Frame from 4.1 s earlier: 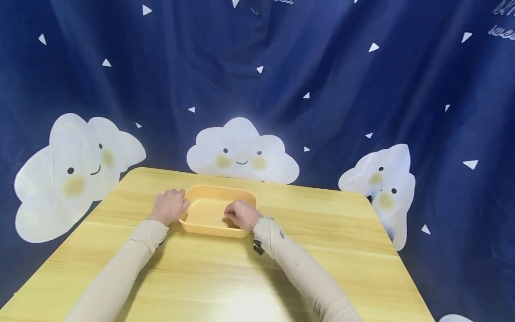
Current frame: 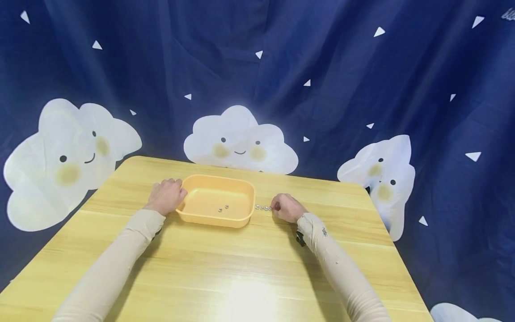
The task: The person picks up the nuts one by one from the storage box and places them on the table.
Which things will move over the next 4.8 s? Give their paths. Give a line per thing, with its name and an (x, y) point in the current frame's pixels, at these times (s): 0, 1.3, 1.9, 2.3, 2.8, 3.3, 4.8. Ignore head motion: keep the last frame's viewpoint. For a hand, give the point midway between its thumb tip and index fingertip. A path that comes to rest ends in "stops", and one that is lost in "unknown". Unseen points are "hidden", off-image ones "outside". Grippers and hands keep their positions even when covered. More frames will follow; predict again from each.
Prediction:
right hand: (271, 212) (271, 211) (258, 189) (234, 197) (224, 205) (223, 209) (228, 213)

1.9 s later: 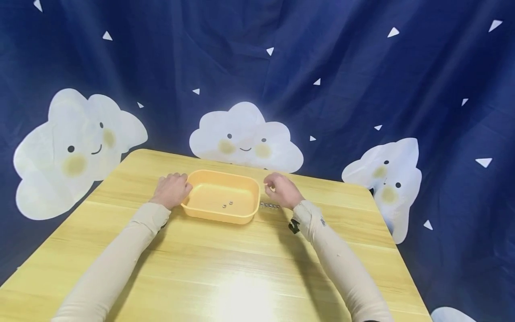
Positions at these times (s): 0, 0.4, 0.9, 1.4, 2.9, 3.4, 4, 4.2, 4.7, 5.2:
right hand: (264, 186) (240, 194) (229, 202) (228, 205) (233, 210) (234, 211) (236, 212) (236, 211) (236, 208) (235, 207)

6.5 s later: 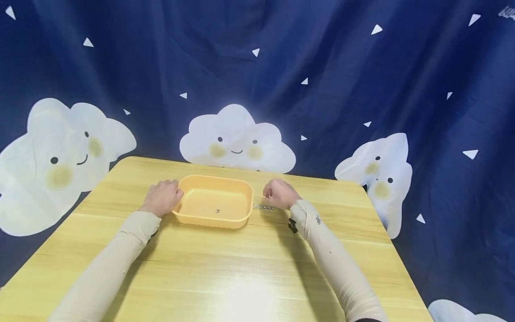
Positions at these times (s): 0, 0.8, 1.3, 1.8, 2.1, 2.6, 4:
small silver hex nut: (265, 197) (273, 206) stops
right hand: (264, 202) (273, 211) stops

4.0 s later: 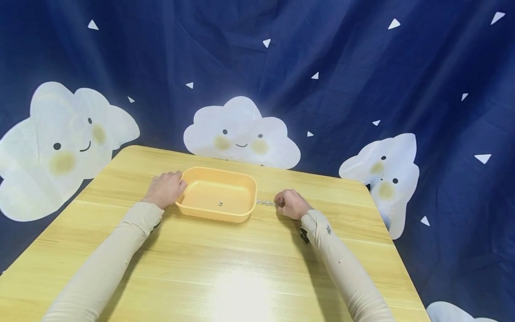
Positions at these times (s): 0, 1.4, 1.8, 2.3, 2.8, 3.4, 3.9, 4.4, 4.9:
small silver hex nut: (220, 204) (220, 204) (220, 204) (220, 204) (212, 206) (219, 203) (218, 203) (230, 202) (240, 195)
right hand: (278, 209) (246, 184) (229, 208) (222, 214) (213, 209) (217, 205) (216, 208) (229, 207) (238, 201)

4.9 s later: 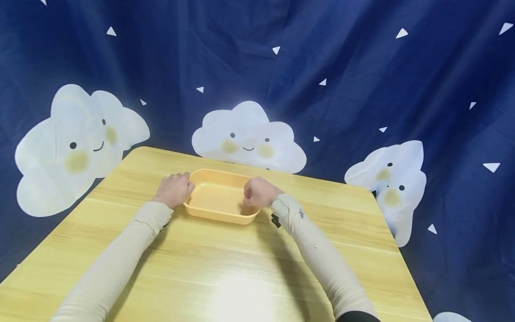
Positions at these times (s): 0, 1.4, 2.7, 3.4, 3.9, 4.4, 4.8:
small silver hex nut: (246, 197) (259, 194) (287, 208) stops
right hand: (244, 203) (257, 200) (286, 212) (247, 205) (231, 214) (196, 206) (184, 205)

